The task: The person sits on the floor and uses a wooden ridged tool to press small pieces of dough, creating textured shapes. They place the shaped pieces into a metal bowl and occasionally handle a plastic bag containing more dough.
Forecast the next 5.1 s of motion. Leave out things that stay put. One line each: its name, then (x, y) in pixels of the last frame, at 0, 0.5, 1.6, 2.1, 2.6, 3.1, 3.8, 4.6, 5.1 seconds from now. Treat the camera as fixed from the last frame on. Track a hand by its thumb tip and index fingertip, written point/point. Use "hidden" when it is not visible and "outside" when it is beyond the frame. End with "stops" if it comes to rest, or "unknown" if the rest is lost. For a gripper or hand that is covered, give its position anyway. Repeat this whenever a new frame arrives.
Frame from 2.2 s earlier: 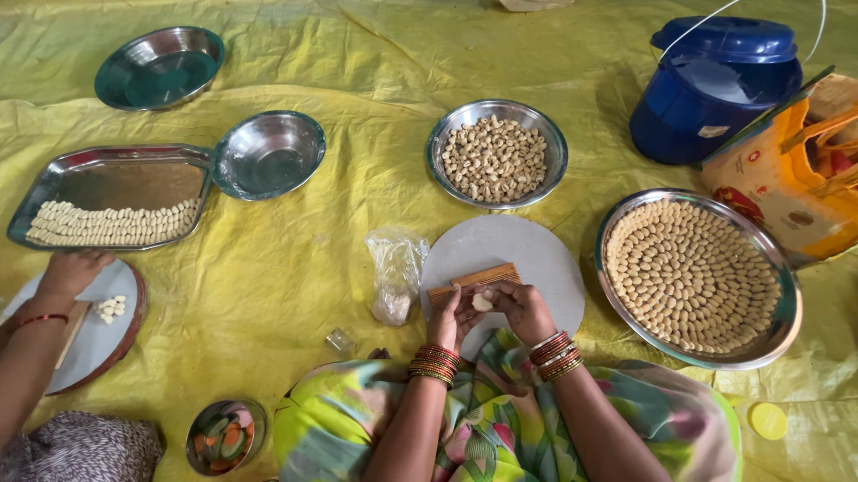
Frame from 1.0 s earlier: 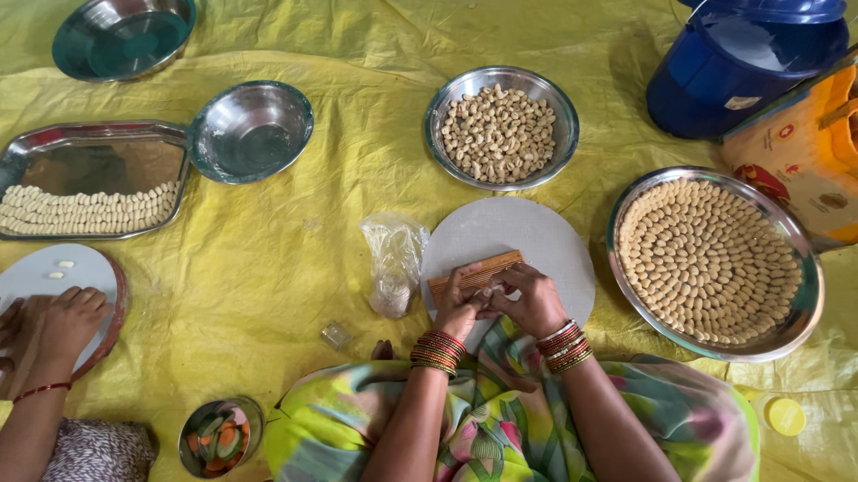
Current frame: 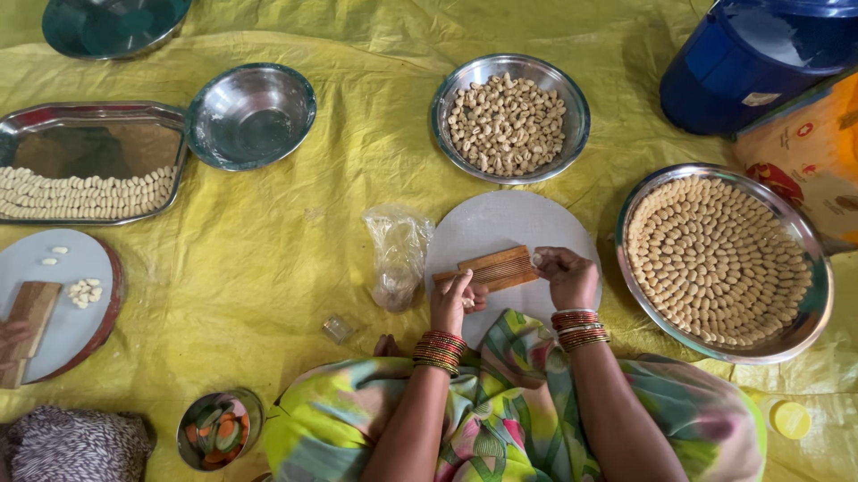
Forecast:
small dough piece: (536, 258) (535, 260) hidden hidden (487, 286) (496, 284) (507, 278) (518, 276) (520, 277)
left hand: (465, 271)/(468, 292) (464, 290)/(446, 273) (481, 302)/(460, 283) (472, 284)/(464, 275) (470, 287)/(464, 279) (469, 286)/(463, 279) (467, 285)/(462, 277) (465, 287)/(460, 279) (453, 284)/(440, 275)
right hand: (544, 260)/(540, 253) (548, 255)/(538, 256) (550, 249)/(537, 265) (528, 267)/(522, 263) (491, 287)/(491, 282) (502, 285)/(500, 278) (513, 277)/(512, 273) (530, 277)/(526, 271) (515, 276)/(521, 264)

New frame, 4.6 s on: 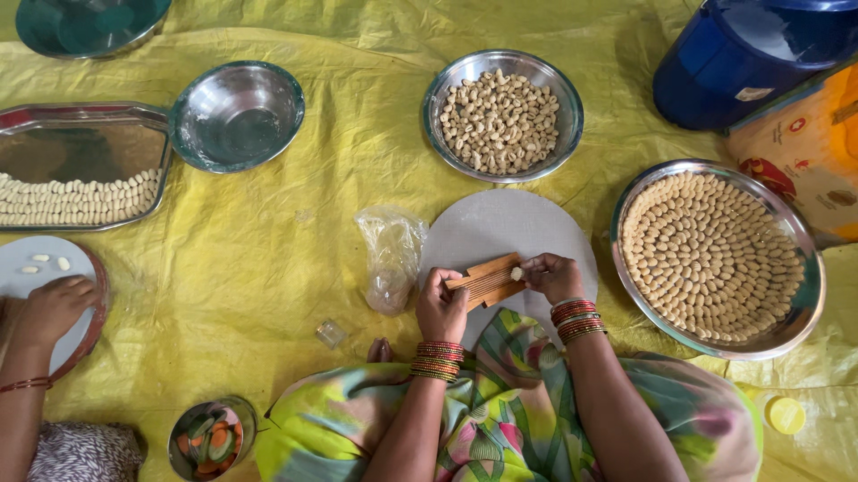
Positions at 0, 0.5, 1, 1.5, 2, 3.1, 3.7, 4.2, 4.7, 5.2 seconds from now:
left hand: (463, 287)/(457, 278) (450, 283)/(438, 275) (442, 287)/(432, 279) (438, 287)/(430, 277) (437, 291)/(426, 275) (472, 289)/(467, 261) (476, 279)/(485, 271) (478, 284)/(478, 269) (479, 289)/(477, 273) (481, 291)/(469, 272)
right hand: (528, 274)/(524, 269) (513, 274)/(519, 261) (525, 271)/(529, 260) (512, 279)/(513, 271) (511, 287)/(517, 274) (502, 285)/(496, 257) (485, 301)/(482, 287) (486, 302)/(482, 282) (492, 304)/(482, 282) (492, 298)/(493, 281)

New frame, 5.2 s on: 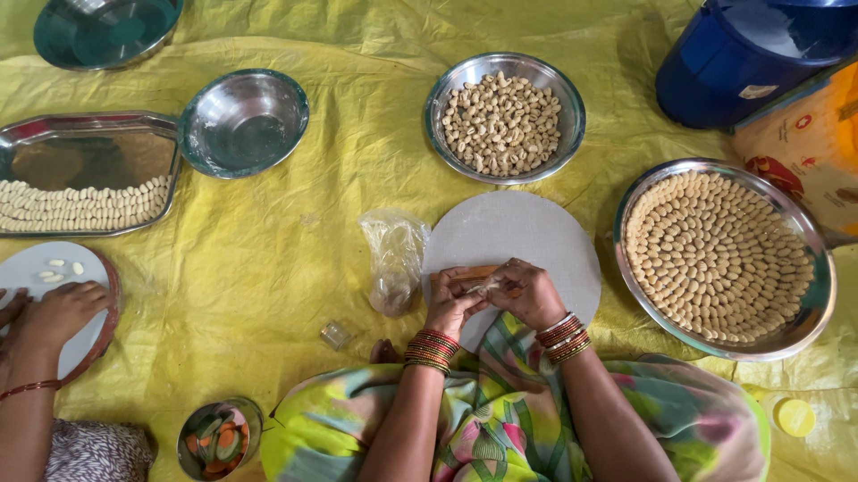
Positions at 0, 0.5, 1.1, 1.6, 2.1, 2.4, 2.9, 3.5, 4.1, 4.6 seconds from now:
small dough piece: hidden (528, 255) (530, 254) (521, 263) (528, 257) (513, 268) (485, 288) (495, 283) (508, 278) (520, 276)
left hand: (480, 291)/(468, 272) (459, 295)/(465, 273) (454, 309)/(427, 265) (452, 314)/(441, 290) (472, 287)/(457, 281) (466, 280)/(464, 282) (464, 278)/(460, 289) stops
right hand: (490, 296)/(490, 280) (530, 257)/(529, 250) (534, 253)/(530, 251) (521, 265)/(519, 263) (529, 255)/(523, 255) (507, 275)/(502, 271) (493, 290)/(488, 281) (500, 283)/(500, 276) (515, 277)/(515, 273) (527, 274)/(530, 274)

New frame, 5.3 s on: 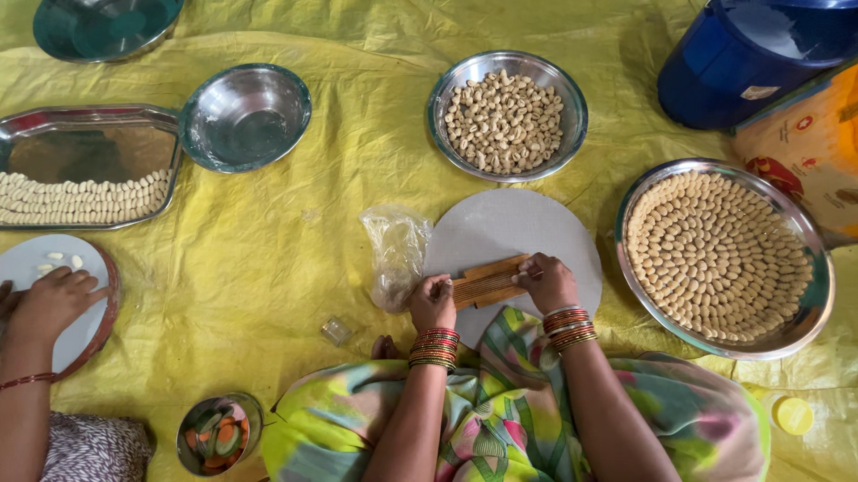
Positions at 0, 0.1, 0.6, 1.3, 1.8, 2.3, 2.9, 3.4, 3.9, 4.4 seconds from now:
small dough piece: hidden hidden hidden hidden hidden hidden (523, 248) (527, 261) (530, 269) (523, 262)
left hand: (448, 281)/(447, 278) (447, 281)/(446, 279) (441, 287)/(443, 276) (470, 285)/(465, 259) (476, 284)/(481, 277) (482, 287)/(483, 277) (481, 292)/(483, 287) (454, 294)/(459, 279) (477, 296)/(445, 271) (460, 307)/(451, 277)
right hand: (515, 279)/(526, 270) (528, 277)/(534, 270) (495, 311)/(490, 307) (479, 301)/(471, 272) (484, 295)/(480, 276) (497, 293)/(493, 282) (528, 254)/(530, 239) (533, 264)/(528, 254) (534, 270)/(530, 267) (526, 262)/(522, 263)

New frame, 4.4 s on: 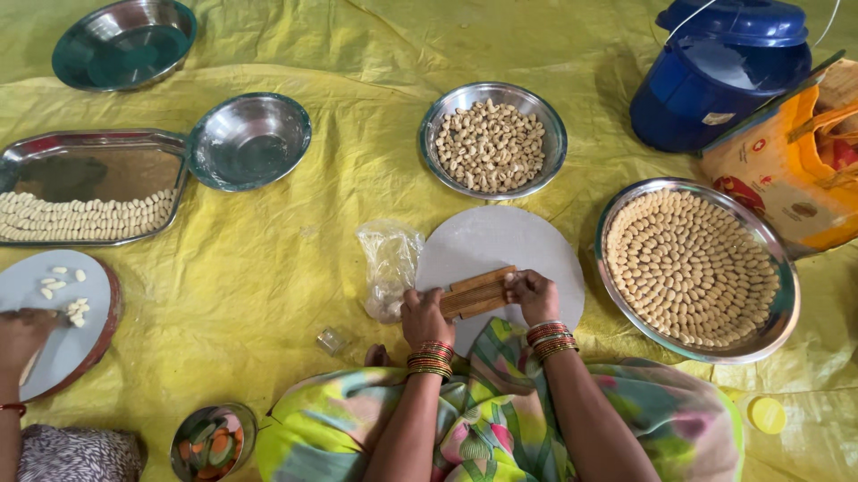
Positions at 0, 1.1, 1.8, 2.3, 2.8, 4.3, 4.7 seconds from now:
small dough piece: (509, 277) (509, 271) (482, 288) (462, 300) (473, 295) (498, 281) hidden
left hand: (449, 320)/(440, 291) (449, 291)/(446, 304) (444, 291)/(441, 310) (442, 291)/(436, 317) (445, 292)/(437, 318) (441, 293)/(437, 314) (440, 301)/(434, 306)
right hand: (512, 277)/(508, 279) (507, 275)/(506, 271) (462, 305)/(462, 296) (466, 302)/(467, 295) (477, 295)/(478, 289) (498, 284)/(503, 281) (506, 223)/(508, 211)

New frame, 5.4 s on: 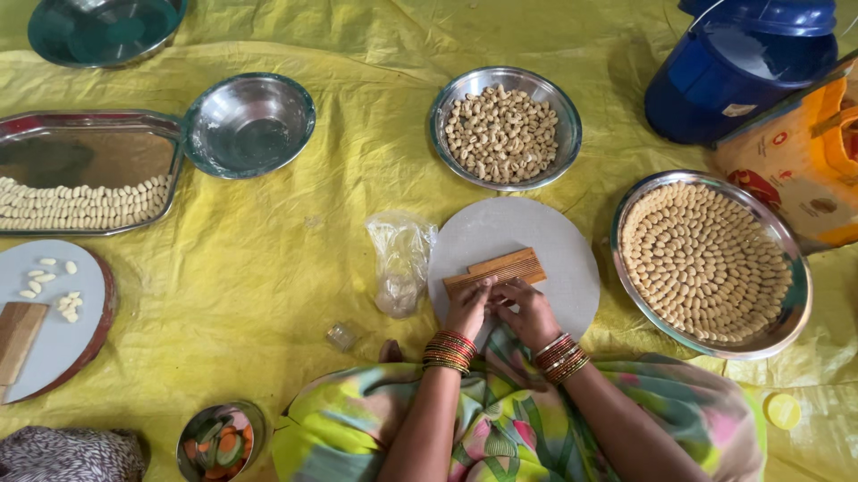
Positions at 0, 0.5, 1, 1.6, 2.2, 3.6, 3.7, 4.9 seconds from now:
left hand: (486, 281)/(497, 279) (488, 280)/(496, 286) (498, 289)/(497, 286) (497, 293)/(495, 291) (506, 300)/(505, 286) (484, 289)/(484, 266) (485, 283)/(483, 262) (470, 307)/(446, 270)
right hand: (495, 311)/(488, 289) (503, 293)/(499, 277) (512, 296)/(507, 281) (513, 300)/(512, 282) (551, 249)/(551, 241) (543, 255)/(539, 237) (542, 254)/(539, 240) (542, 251)/(536, 255)

